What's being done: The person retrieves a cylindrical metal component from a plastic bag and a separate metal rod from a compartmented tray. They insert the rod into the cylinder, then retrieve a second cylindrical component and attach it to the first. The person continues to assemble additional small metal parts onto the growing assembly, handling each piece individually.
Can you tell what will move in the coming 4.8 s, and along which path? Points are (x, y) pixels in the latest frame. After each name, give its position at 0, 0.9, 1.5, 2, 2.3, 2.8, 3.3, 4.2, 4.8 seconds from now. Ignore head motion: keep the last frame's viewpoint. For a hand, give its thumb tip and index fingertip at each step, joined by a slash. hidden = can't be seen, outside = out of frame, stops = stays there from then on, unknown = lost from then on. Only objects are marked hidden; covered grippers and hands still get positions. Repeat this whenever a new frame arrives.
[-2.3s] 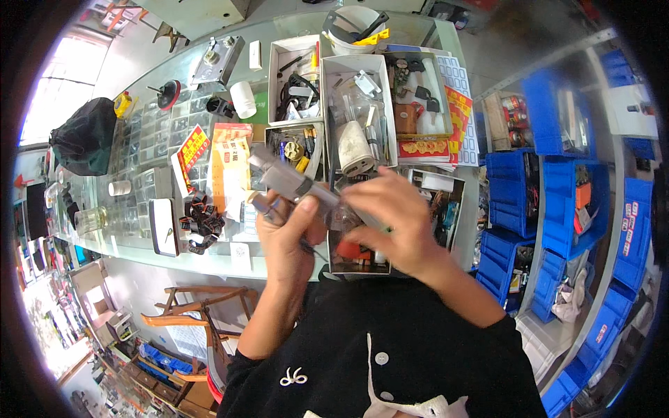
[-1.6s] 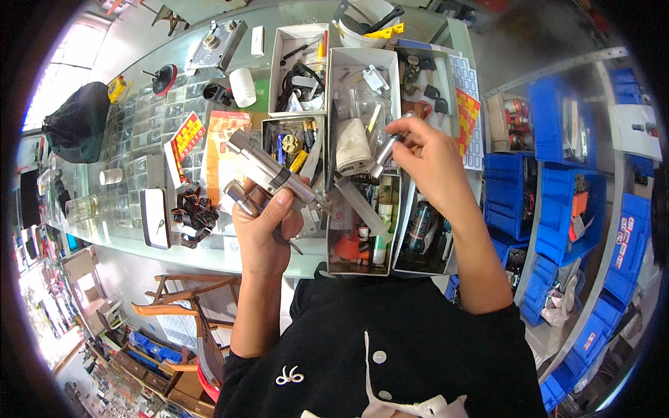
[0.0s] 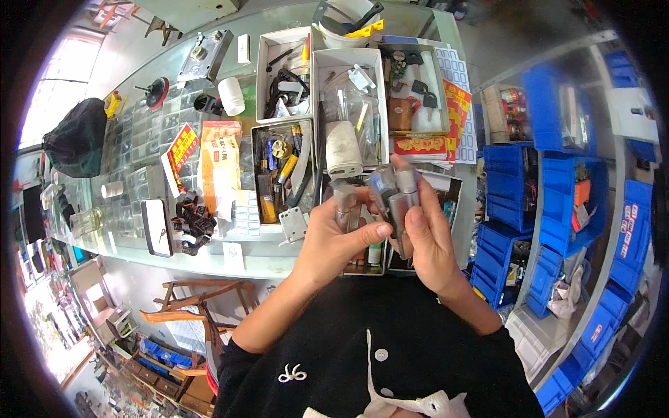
silver lock cylinders with keys: (393, 207) (202, 240) (196, 233) (198, 235) (198, 236) (270, 213) (339, 194) (480, 219) (533, 203)
metal rod with knob: (345, 207) hidden hidden hidden hidden (253, 234) (228, 246) (309, 88) (406, 65)
white power bank: (343, 148) (372, 123) (344, 150) (337, 159) stops
left hand: (388, 226)/(377, 202) (173, 247)/(201, 208) (168, 234)/(194, 197) (176, 236)/(197, 199) (177, 238)/(194, 201) (247, 211)/(273, 183) (222, 230)/(228, 199) (311, 105)/(329, 83) (417, 77)/(415, 53)
right hand: (414, 208)/(400, 163) (403, 125)/(400, 102) (364, 165)/(356, 146) (414, 109)/(418, 84) (413, 119)/(409, 104) (297, 254)/(294, 205) (356, 216)/(339, 217) (487, 244)/(463, 240) (537, 220)/(520, 223)

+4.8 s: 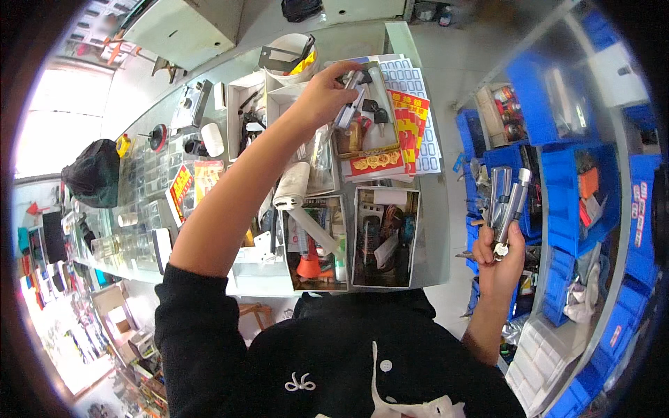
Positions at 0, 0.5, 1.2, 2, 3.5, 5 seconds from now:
silver lock cylinders with keys: (507, 204) (484, 152) (508, 170) (435, 206) (375, 194) (385, 215)
metal rod with knob: (349, 88) (293, 130) hidden hidden (169, 289) (165, 193)
yellow rectangular tin tray: (366, 113) (360, 107) (366, 135) (242, 204) (144, 263) (165, 188)
brown leather key pouch: (350, 138) (350, 135) (355, 161) hidden (264, 230) (264, 230)
left hand: (359, 97)/(359, 73) (304, 129)/(303, 108) (376, 198)/(375, 185) (263, 260)/(259, 239) (174, 290)/(172, 281) (167, 196)/(161, 184)
right hand: (515, 222)/(495, 228) (500, 168)/(478, 170) (522, 186)/(499, 201) (456, 228)/(426, 227) (395, 210)/(373, 225) (402, 242)/(376, 234)

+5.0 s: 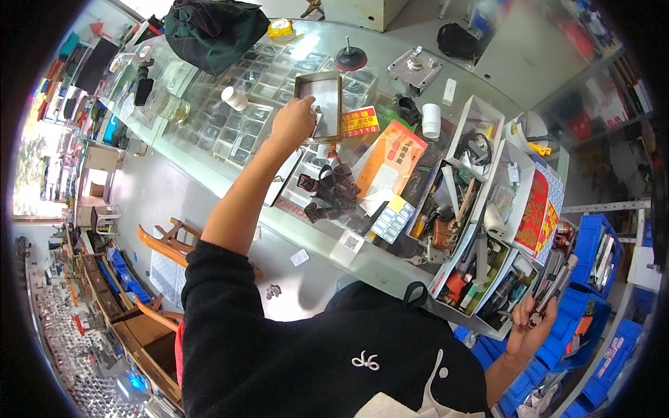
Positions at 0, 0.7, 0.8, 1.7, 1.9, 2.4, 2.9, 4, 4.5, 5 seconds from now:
silver lock cylinders with keys: (554, 280) (542, 265) (537, 268) (526, 363) (531, 361) (532, 341) (554, 304) (616, 166) (610, 109) (634, 134)
metal rod with knob: (317, 112) (382, 141) (382, 141) hidden hidden hidden hidden hidden hidden hidden
left hand: (314, 116)/(312, 99) (408, 198)/(424, 165) (495, 270)/(504, 223) (540, 363)/(539, 359) (546, 361)/(544, 355) (545, 348)/(542, 338) (564, 295)/(563, 291) (622, 159)/(618, 158) (612, 102)/(611, 103) (637, 130)/(636, 134)
right hand: (555, 298)/(541, 288) (544, 289)/(530, 275) (537, 293)/(527, 275) (515, 383)/(518, 369) (523, 378)/(527, 366) (527, 361)/(530, 350) (560, 322)/(551, 312) (617, 188)/(612, 190) (614, 126)/(611, 127) (634, 144)/(631, 142)

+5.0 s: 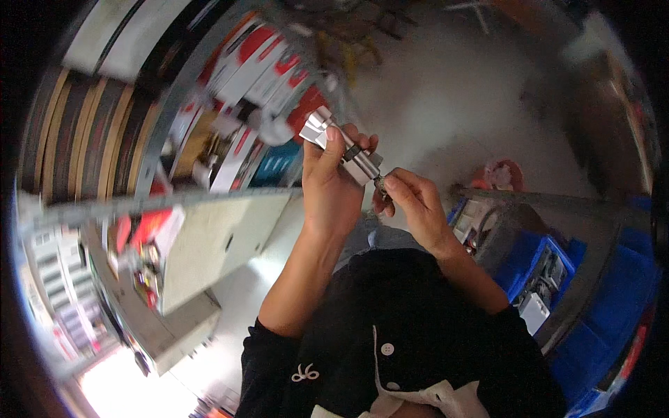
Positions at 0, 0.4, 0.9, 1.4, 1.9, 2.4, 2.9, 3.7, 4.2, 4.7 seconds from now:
silver lock cylinders with keys: (343, 146) (463, 29) (563, 37) (623, 86) hidden hidden hidden hidden hidden hidden
left hand: (325, 131)/(341, 125) (476, 23)/(468, 21) (567, 31)/(568, 38) (623, 78)/(624, 86) unknown
right hand: (385, 185)/(376, 195) (480, 62)/(471, 70) (573, 62)/(566, 61) (625, 99)/(622, 97) unknown

